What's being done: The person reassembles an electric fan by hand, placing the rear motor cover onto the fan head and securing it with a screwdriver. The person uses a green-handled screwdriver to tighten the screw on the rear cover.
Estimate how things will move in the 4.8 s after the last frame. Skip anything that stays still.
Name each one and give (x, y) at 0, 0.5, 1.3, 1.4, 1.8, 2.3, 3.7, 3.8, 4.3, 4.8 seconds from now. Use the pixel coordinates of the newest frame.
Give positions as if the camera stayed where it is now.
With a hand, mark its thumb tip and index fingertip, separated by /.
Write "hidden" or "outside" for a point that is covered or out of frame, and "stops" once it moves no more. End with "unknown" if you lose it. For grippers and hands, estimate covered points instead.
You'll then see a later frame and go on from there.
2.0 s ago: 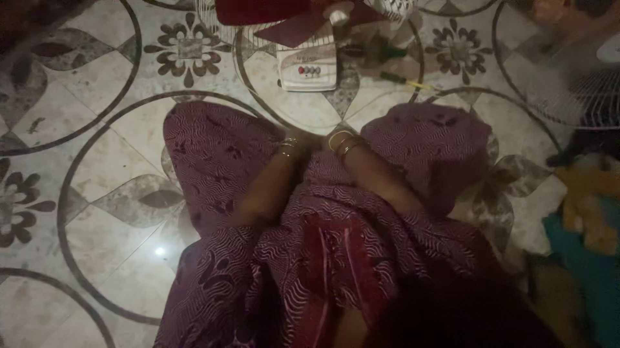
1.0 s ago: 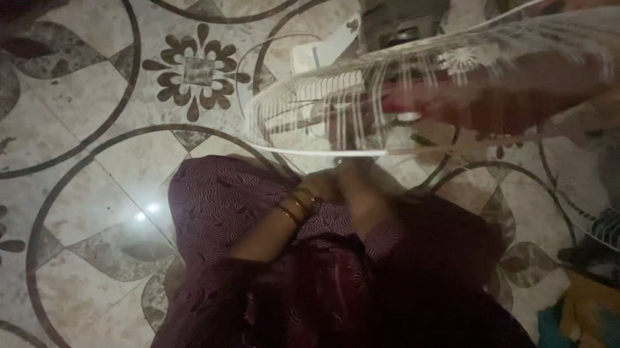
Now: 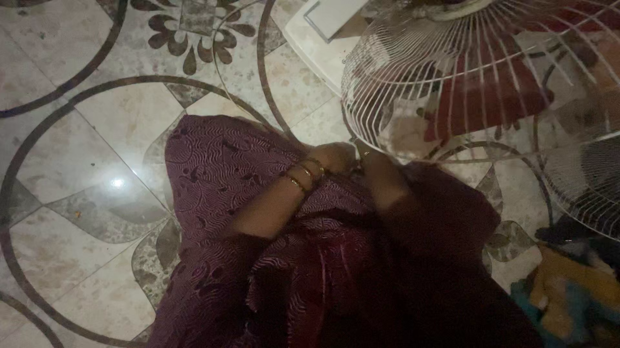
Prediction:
white table fan with red blades: (441, 34) (437, 24) (481, 16) (486, 20) (442, 51) (412, 54) (455, 36) (461, 35) (484, 11) outside
white vented rear motor cover: (484, 49) (484, 49) (484, 49) (484, 49) (484, 49) (484, 49) (484, 49) (491, 44) (496, 77) outside
left hand: (355, 165)/(348, 164) (348, 160)/(339, 153) (345, 145)/(341, 143) (344, 138)/(341, 136) (329, 96)/(317, 80) (359, 136)/(350, 101) (371, 115)/(359, 90) (371, 113)/(359, 89) (368, 110)/(359, 80) (383, 108)/(375, 83)
right hand: (351, 168)/(380, 136) (300, 59)/(343, 36) outside (346, 7)/(386, 4) (324, 93)/(326, 81) (335, 120)/(351, 98) (461, 78)/(443, 57) (457, 79)/(437, 58) (461, 75)/(443, 68) (539, 3)/outside

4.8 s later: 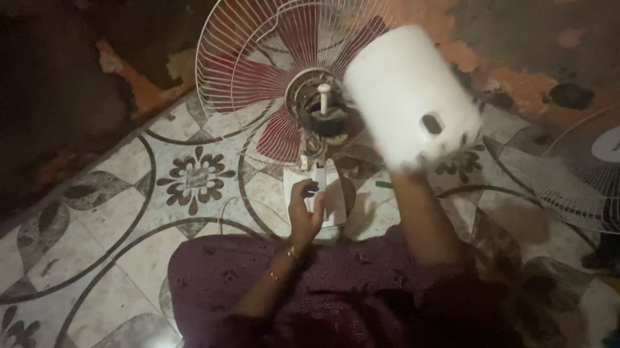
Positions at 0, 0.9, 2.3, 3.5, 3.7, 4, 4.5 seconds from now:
white table fan with red blades: (312, 108) (312, 108) (307, 109) (298, 103) (296, 102) (296, 96) (298, 97)
white vented rear motor cover: (413, 99) (319, 91) (369, 128) (342, 135) (344, 129) (347, 132) (353, 113)
left hand: (322, 194)/(310, 177) (322, 141)/(260, 90) (334, 174)/(295, 120) (313, 174)/(291, 134) (313, 174)/(308, 142) (299, 171)/(287, 144) (317, 178)/(291, 147)
right hand: (405, 95)/(385, 88) (362, 139)/(334, 139) (350, 175)/(422, 135) (332, 185)/(388, 128) (340, 190)/(384, 115) (325, 173)/(387, 117) (350, 144)/(393, 128)

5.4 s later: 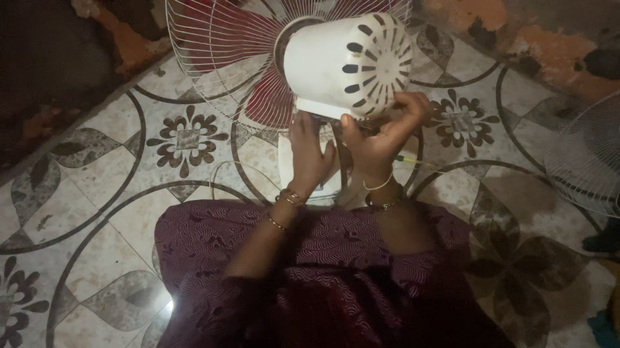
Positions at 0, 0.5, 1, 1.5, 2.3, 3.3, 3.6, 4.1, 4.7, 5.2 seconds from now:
white vented rear motor cover: (347, 66) (325, 74) (323, 73) (325, 69) (323, 71) (326, 61) (327, 67) (328, 71) (324, 75) (322, 72)
left hand: (330, 143)/(303, 106) (308, 152)/(304, 127) (293, 127)/(302, 120) (288, 126)/(303, 114) (292, 100)/(293, 86) (298, 109)/(312, 105) (301, 106)/(304, 109) (303, 114)/(292, 105) (291, 114)/(289, 102) (299, 121)/(295, 105)
right hand: (343, 115)/(397, 93) (315, 124)/(358, 106) (320, 122)/(342, 81) (337, 117)/(353, 77) (340, 118)/(336, 74) (344, 115)/(370, 54) (339, 125)/(394, 57) (305, 118)/(372, 75) (314, 117)/(349, 97) (331, 117)/(375, 72)

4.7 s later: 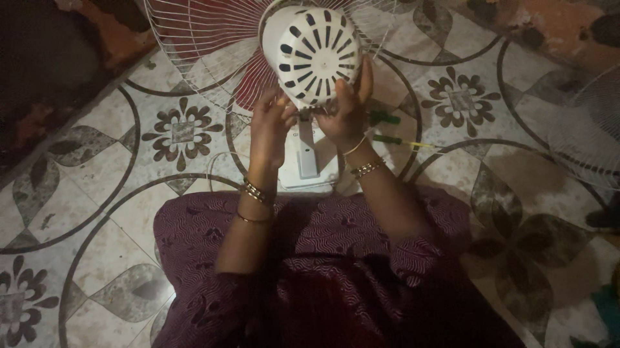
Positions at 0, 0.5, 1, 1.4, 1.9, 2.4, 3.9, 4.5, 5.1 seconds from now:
white table fan with red blades: (286, 39) (286, 39) (288, 27) (297, 28) (283, 3) outside (295, 20) (288, 5) (286, 12)
white vented rear motor cover: (313, 56) (311, 53) (319, 50) (324, 63) (328, 53) (320, 42) (340, 81) stops
left hand: (281, 98)/(278, 86) (289, 105)/(284, 89) (305, 84)/(271, 55) (269, 48)/(292, 35) (293, 64)/(280, 45) (341, 60)/(321, 8) (294, 62)/(288, 39) (365, 90)/(334, 40) (369, 90)/(347, 44)
right hand: (305, 101)/(339, 78) (321, 98)/(365, 50) (357, 88)/(365, 43) (384, 63)/(351, 50) (393, 53)/(362, 23) (358, 41)/(338, 2) (406, 90)/(379, 79) (381, 70)/(359, 48) (376, 73)/(361, 51)

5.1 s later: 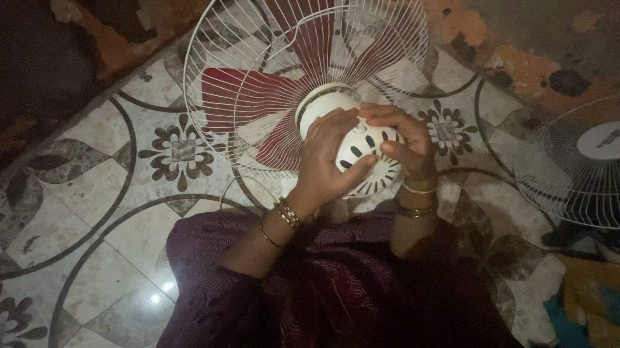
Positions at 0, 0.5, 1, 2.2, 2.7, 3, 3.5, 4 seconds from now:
left hand: (376, 159)/(358, 116) (379, 162)/(360, 116) (370, 176)/(351, 139) (376, 186)/(369, 142) (373, 187)/(363, 147) (370, 185)/(359, 146) (373, 181)/(364, 143) (364, 181)/(356, 147)
right hand: (382, 145)/(370, 123) (387, 143)/(372, 124) (388, 143)/(373, 124) (402, 143)/(382, 138) (400, 145)/(379, 144) (391, 144)/(378, 144) (390, 141)/(380, 138) (382, 160)/(382, 148)

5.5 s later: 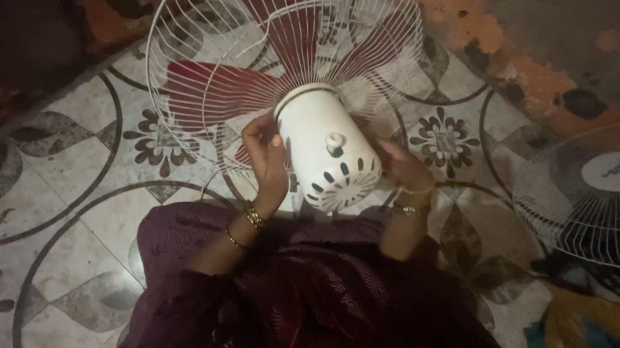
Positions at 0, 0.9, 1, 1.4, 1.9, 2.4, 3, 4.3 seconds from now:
white vented rear motor cover: (327, 148) (322, 141) (318, 145) (293, 138) (307, 140) (310, 138) (320, 129) (311, 132)
left hand: (278, 140)/(267, 120) (311, 168)/(305, 157) (312, 182)/(295, 156) (261, 163)/(266, 153) (273, 127)/(282, 99) (272, 188)/(265, 118) (287, 175)/(286, 126) (295, 190)/(290, 148)
right hand: (383, 144)/(370, 120) (318, 148)/(315, 118) (314, 162)/(312, 130) (346, 171)/(346, 132) (361, 145)/(337, 117) (358, 166)/(345, 118) (362, 174)/(343, 138) (326, 181)/(343, 137)

